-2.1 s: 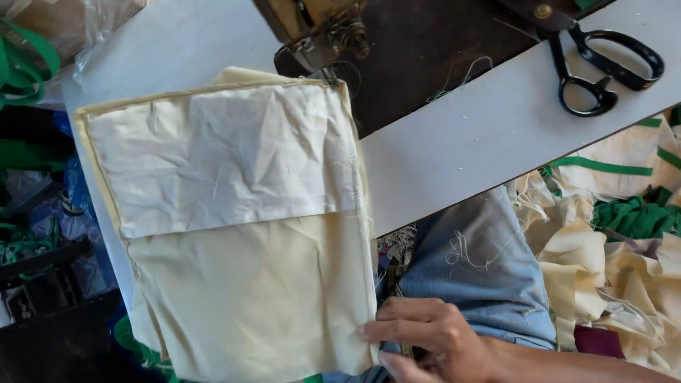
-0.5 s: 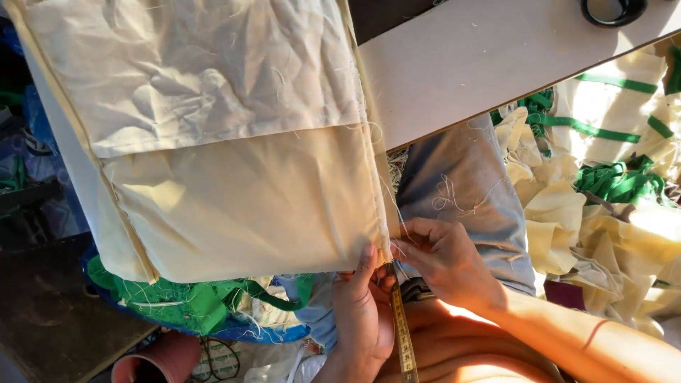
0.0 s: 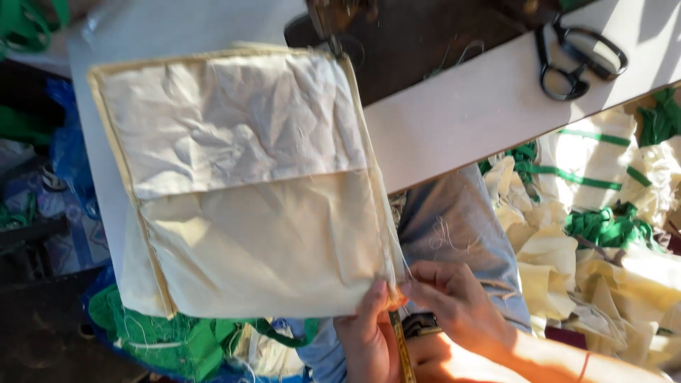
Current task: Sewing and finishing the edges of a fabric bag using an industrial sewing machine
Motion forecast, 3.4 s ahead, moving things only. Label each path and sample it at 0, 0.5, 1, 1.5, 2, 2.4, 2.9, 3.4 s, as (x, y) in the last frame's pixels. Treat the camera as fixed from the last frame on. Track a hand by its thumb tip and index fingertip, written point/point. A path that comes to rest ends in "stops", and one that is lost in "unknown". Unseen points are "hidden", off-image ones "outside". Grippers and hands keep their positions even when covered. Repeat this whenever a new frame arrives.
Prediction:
left hand: (380, 284)/(369, 267) (367, 291)/(392, 266) (389, 272)/(368, 252) (401, 277)/(398, 271) (400, 272)/(388, 255) (403, 272)/(403, 280) (406, 277)/(415, 275) (405, 273)/(387, 251)
right hand: (401, 283)/(401, 302) (392, 285)/(412, 304) (400, 284)/(408, 311) (410, 286)/(420, 311) (413, 286)/(437, 303) (410, 285)/(429, 306) (411, 265)/(415, 281) (417, 274)/(417, 286)

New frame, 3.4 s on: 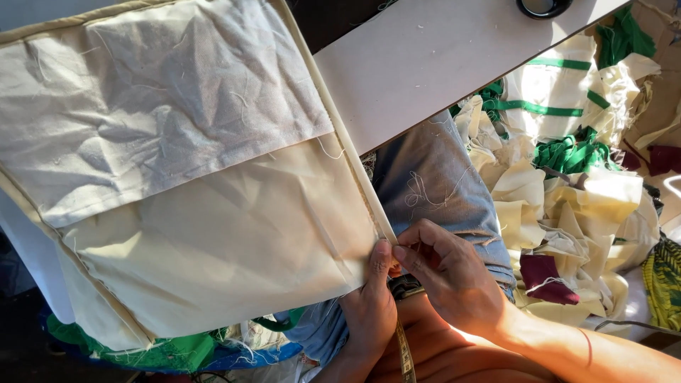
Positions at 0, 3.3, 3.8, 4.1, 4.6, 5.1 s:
cream fabric bag with white pocket and green handles: (189, 176) (197, 161) (191, 168) (194, 174) (195, 182) (184, 179)
right hand: (398, 249)/(400, 262) (269, 36)/outside (276, 11)/(296, 18) (288, 13)/(300, 20) (317, 120)/(330, 135) (303, 50)/(314, 69)

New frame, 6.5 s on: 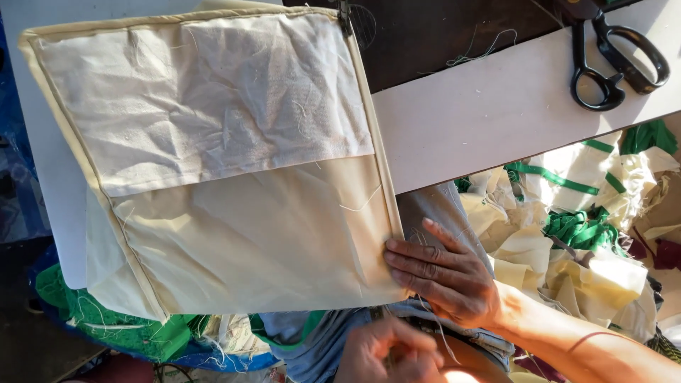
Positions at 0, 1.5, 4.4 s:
cream fabric bag with white pocket and green handles: (234, 172) (215, 137) outside
left hand: (436, 352)/(430, 345) (358, 116)/(354, 57) outside
right hand: (416, 296)/(391, 275) (415, 238)/(387, 226) (356, 74)/(343, 70)

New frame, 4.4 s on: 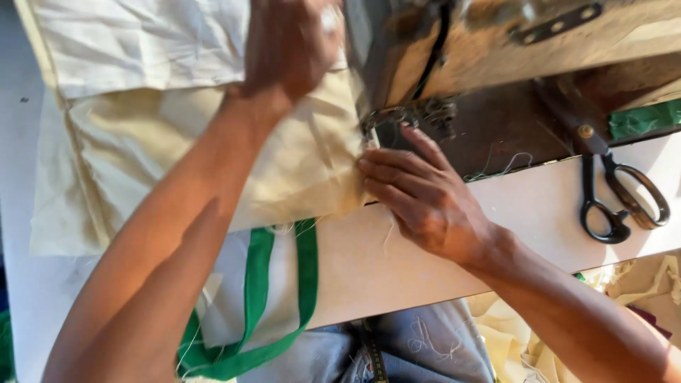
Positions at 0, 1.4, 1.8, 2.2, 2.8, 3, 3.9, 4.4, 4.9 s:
cream fabric bag with white pocket and green handles: (197, 101) (209, 80) (216, 75) (211, 72) (206, 49) (195, 43) (199, 47) (195, 37) (200, 44)
left hand: (336, 45)/(340, 39) (362, 193)/(373, 185) (362, 192)/(375, 186) (361, 198)/(375, 188) (350, 165)/(370, 156) (349, 144)/(364, 143) (211, 253)/(191, 189) (365, 143)/(368, 139) (353, 151)/(367, 139)
right hand: (380, 191)/(366, 182) (410, 230)/(385, 181) (411, 220)/(389, 177) (403, 228)/(382, 183) (393, 199)/(377, 146) (388, 189)/(371, 136) (390, 191)/(375, 138) (387, 189)/(376, 136) (387, 182)/(374, 137)

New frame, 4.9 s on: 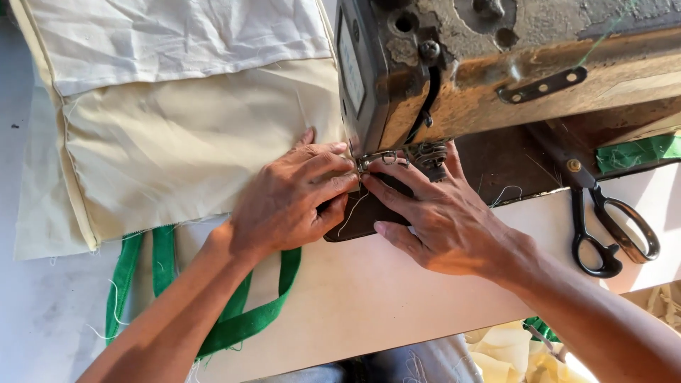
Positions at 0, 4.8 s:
cream fabric bag with white pocket and green handles: (191, 90) (60, 309)
left hand: (344, 192)/(359, 180) (298, 328)/(292, 322)
right hand: (379, 224)/(366, 177) (536, 265)/(530, 258)

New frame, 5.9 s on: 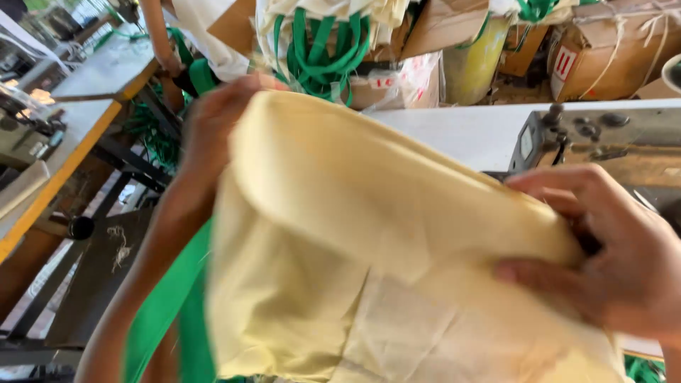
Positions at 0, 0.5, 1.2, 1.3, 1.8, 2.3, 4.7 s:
cream fabric bag with white pocket and green handles: (383, 266) (406, 294) (398, 289) (395, 286) (398, 262) (400, 281) (407, 259)
left hand: (248, 101)/(262, 101) (340, 228)/(342, 210) (334, 216)/(335, 213) (330, 218)/(330, 218) (330, 202)/(334, 204) (351, 226)/(339, 184) (257, 176)/(244, 195)
right hand: (496, 271)/(513, 188) (390, 228)/(409, 209) (359, 209)/(374, 190) (358, 202)/(372, 188) (367, 189)/(355, 183) (368, 221)/(363, 202) (582, 271)/(587, 272)

